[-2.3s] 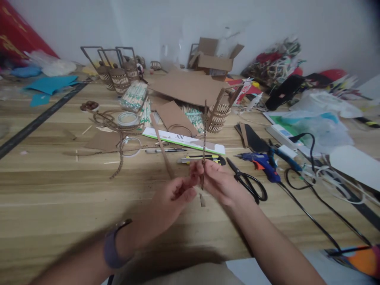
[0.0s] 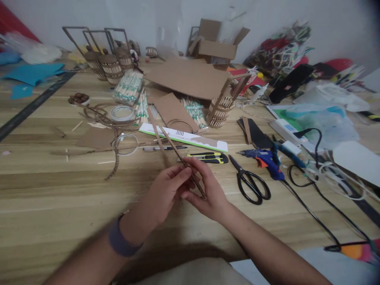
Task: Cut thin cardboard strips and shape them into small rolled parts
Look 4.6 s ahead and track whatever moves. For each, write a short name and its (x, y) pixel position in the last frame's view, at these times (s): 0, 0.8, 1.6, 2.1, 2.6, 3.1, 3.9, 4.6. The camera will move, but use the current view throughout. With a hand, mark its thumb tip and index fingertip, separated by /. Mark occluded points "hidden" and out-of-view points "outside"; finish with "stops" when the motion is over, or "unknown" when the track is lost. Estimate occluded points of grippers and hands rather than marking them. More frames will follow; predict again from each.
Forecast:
thin brown cardboard strip: (183, 162) (172, 146) (169, 152) (172, 156) (181, 159) (189, 156) stops
left hand: (195, 169)/(194, 176) (185, 159)/(184, 156) (184, 170)/(182, 168) (186, 170)/(183, 169) (188, 174)/(183, 180) (186, 184)/(187, 188) (183, 185)/(180, 191) (182, 184)/(180, 189)
right hand: (180, 194)/(189, 157) (188, 177)/(190, 177) (187, 182)/(182, 180) (188, 183)/(183, 182) (191, 179)/(189, 184) (189, 177)/(187, 182) (185, 180)/(184, 186) (190, 178)/(188, 180)

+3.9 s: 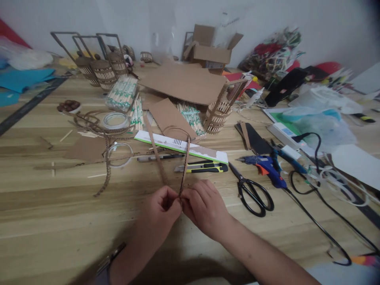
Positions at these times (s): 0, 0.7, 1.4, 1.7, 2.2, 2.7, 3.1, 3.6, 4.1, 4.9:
thin brown cardboard strip: (185, 169) (183, 169) (175, 167) (176, 166) (180, 165) (179, 167) (179, 170) (174, 171) (177, 164) (178, 169)
left hand: (181, 200)/(178, 206) (179, 199)/(178, 205) (175, 203)/(179, 211) (184, 196)/(185, 186) (183, 193)/(187, 178) (182, 193)/(176, 171) (184, 197)/(180, 170) (182, 192)/(179, 169) (178, 191)/(175, 171) (184, 191)/(184, 173)
right hand: (183, 195)/(182, 201) (189, 193)/(186, 195) (190, 193)/(187, 198) (189, 194)/(186, 197) (186, 196)/(182, 200) (183, 198)/(180, 202) (189, 192)/(187, 197) (185, 197)/(180, 202) (186, 198)/(177, 194) (184, 198)/(175, 196)

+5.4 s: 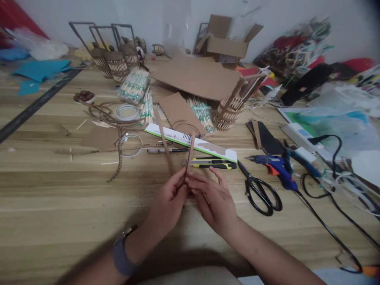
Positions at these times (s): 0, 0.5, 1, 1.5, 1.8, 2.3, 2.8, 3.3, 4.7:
thin brown cardboard strip: (189, 164) (190, 167) (192, 169) (193, 168) (192, 169) (193, 169) (194, 172) (189, 168) (191, 170)
left hand: (192, 184)/(194, 168) (193, 184)/(195, 170) (195, 185)/(197, 172) (194, 187)/(197, 175) (197, 186)/(197, 172) (196, 188)/(199, 175) (196, 187)/(197, 172) (194, 184)/(196, 168) (195, 188)/(200, 176)
right hand: (195, 188)/(187, 188) (201, 185)/(192, 186) (202, 187)/(195, 189) (202, 188)/(195, 191) (203, 188)/(195, 193) (204, 188)/(197, 194) (210, 187)/(200, 190) (195, 189)/(187, 190) (200, 188)/(193, 190)

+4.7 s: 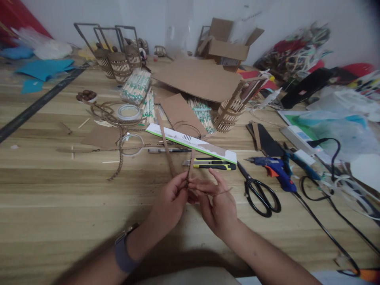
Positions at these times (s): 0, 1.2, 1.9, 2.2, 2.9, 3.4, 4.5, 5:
curled brown paper strip: (214, 194) (212, 191) (219, 190) (219, 188) (227, 190) (223, 182) (228, 184) (225, 177)
left hand: (194, 188)/(199, 176) (191, 183)/(195, 165) (193, 182)/(194, 166) (191, 184)/(195, 168) (192, 182)/(197, 172) (191, 183)/(197, 171) (192, 184)/(196, 179) (193, 182)/(196, 175)

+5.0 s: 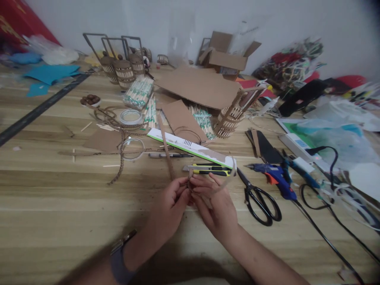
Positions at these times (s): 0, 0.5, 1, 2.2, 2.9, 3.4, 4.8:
thin brown cardboard strip: (190, 180) (192, 183) (190, 187) (174, 175) (128, 160) (115, 187) (115, 187)
thin brown cardboard strip: (169, 161) (169, 161) (169, 161) (169, 161) (170, 163) (185, 166) (184, 157)
curled brown paper strip: (226, 184) (229, 187) (214, 175) hidden (158, 178) stops
left hand: (193, 188)/(196, 181) (193, 191)/(198, 186) (196, 189)/(196, 189) (186, 180)/(184, 176) (143, 163)/(135, 146) (204, 205)/(201, 222) (193, 190)/(187, 194)
right hand: (195, 194)/(192, 194) (198, 195)/(194, 195) (197, 192)/(191, 193) (188, 200)/(184, 203) (179, 194)/(181, 202) (189, 185)/(197, 195) (192, 198)/(189, 199)

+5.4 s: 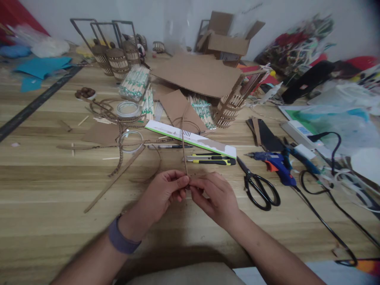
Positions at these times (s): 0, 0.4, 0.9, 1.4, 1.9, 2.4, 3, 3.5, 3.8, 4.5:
thin brown cardboard strip: (183, 146) (184, 143) (185, 144) (185, 144) (180, 147) (187, 147) (188, 149) (194, 152) stops
left hand: (193, 180)/(187, 183) (192, 176)/(192, 189) (190, 186)/(194, 191) (186, 189)/(191, 196) (184, 185)/(185, 196) (184, 188)/(186, 198) (183, 189)/(186, 198) (184, 189)/(185, 199) (182, 189)/(185, 200) (193, 189)/(195, 192)
right hand: (192, 186)/(189, 187) (195, 181)/(192, 185) (194, 183)/(192, 185) (195, 183)/(192, 188) (195, 183)/(191, 189) (192, 186)/(194, 192) (192, 186)/(195, 193) (194, 188)/(197, 195) stops

